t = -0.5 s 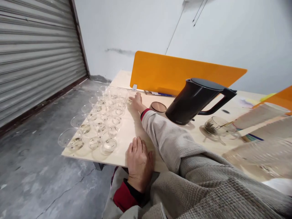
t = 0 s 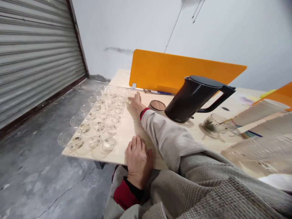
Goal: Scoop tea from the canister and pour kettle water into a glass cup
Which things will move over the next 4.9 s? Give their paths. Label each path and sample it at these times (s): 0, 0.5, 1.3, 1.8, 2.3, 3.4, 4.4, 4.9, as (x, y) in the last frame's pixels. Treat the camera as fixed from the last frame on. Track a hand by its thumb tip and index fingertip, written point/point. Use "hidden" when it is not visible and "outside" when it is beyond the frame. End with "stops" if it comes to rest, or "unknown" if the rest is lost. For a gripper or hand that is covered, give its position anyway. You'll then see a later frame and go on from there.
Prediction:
clear plastic cup: hidden hidden (256, 144) (256, 146) (257, 144) (188, 137) (163, 135) (168, 135)

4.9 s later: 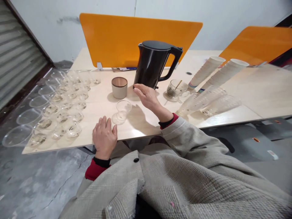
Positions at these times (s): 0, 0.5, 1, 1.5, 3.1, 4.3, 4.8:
beige tea canister: (120, 89) (120, 89) (118, 90) (140, 86) (130, 126) stops
round wooden lid: (120, 82) (120, 82) (117, 82) (144, 75) (159, 108) (163, 116) (163, 116)
small gold spoon: (177, 86) (177, 86) (177, 86) (177, 86) (177, 86) (192, 74) (149, 118)
left hand: (115, 125)/(111, 118) (115, 125)/(111, 119) (115, 125)/(111, 119) (115, 125)/(111, 118) (135, 133)/(119, 116) (133, 132)/(118, 116) (135, 133)/(119, 116)
right hand: (134, 88)/(132, 86) (128, 81)/(128, 78) (114, 90)/(116, 76) (135, 85)/(142, 65) (149, 107)/(154, 95) (203, 67)/(193, 71) (171, 111)/(164, 116)

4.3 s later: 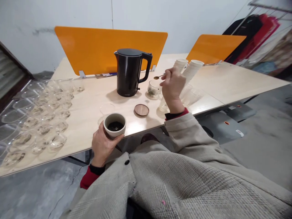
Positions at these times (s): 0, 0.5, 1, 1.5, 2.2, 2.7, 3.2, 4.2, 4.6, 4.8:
small gold spoon: (162, 76) (125, 116) (119, 122) (121, 118) (122, 102) (115, 106) (116, 103) (147, 89) (153, 86) (151, 87)
right hand: (168, 70)/(162, 73) (140, 107)/(138, 113) (120, 118)/(122, 123) (124, 108)/(128, 115) (137, 93)/(133, 99) (123, 100)/(122, 105) (127, 97)/(126, 100) unknown

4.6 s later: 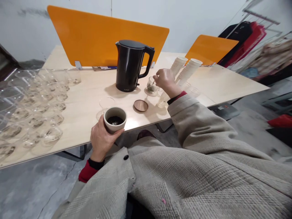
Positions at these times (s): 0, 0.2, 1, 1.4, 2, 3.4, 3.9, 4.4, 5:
beige tea canister: (115, 122) (115, 122) (125, 122) (122, 126) (129, 95) (102, 91) stops
round wooden lid: (141, 105) (141, 105) (131, 108) (121, 118) (133, 88) (101, 84) stops
black electric kettle: (129, 66) (129, 66) (129, 66) (129, 66) (129, 66) (129, 66) (128, 69) (139, 78) (148, 97)
left hand: (121, 128)/(103, 114) (122, 129)/(104, 115) (133, 130)/(114, 116) (129, 127)/(114, 116) (105, 123)/(104, 117) (105, 122)/(103, 117) (103, 122)/(101, 117) (103, 121)/(100, 116) (147, 117)/(134, 102)
right hand: (153, 74)/(154, 75) (145, 87)/(147, 84) (130, 115)/(126, 98) (117, 132)/(111, 111) (128, 100)/(123, 78) (146, 49)/(157, 40) (142, 51)/(143, 60) (155, 63)/(156, 73) (171, 70)/(178, 82)

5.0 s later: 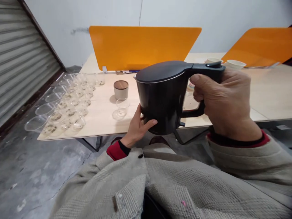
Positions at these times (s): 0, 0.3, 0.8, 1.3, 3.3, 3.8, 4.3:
black electric kettle: (162, 99) (156, 102) (151, 104) (149, 106) (149, 106) (144, 105) (145, 106)
left hand: (159, 120)/(149, 104) (160, 122)/(150, 113) (156, 120)/(150, 114) (153, 119)/(150, 113) stops
right hand: (189, 73)/(198, 86) (178, 71)/(189, 80) (159, 72)/(166, 77) (152, 73)/(158, 76) unknown

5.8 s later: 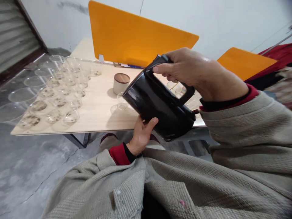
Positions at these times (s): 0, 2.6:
left hand: (159, 116)/(152, 111) (113, 110)/(112, 107)

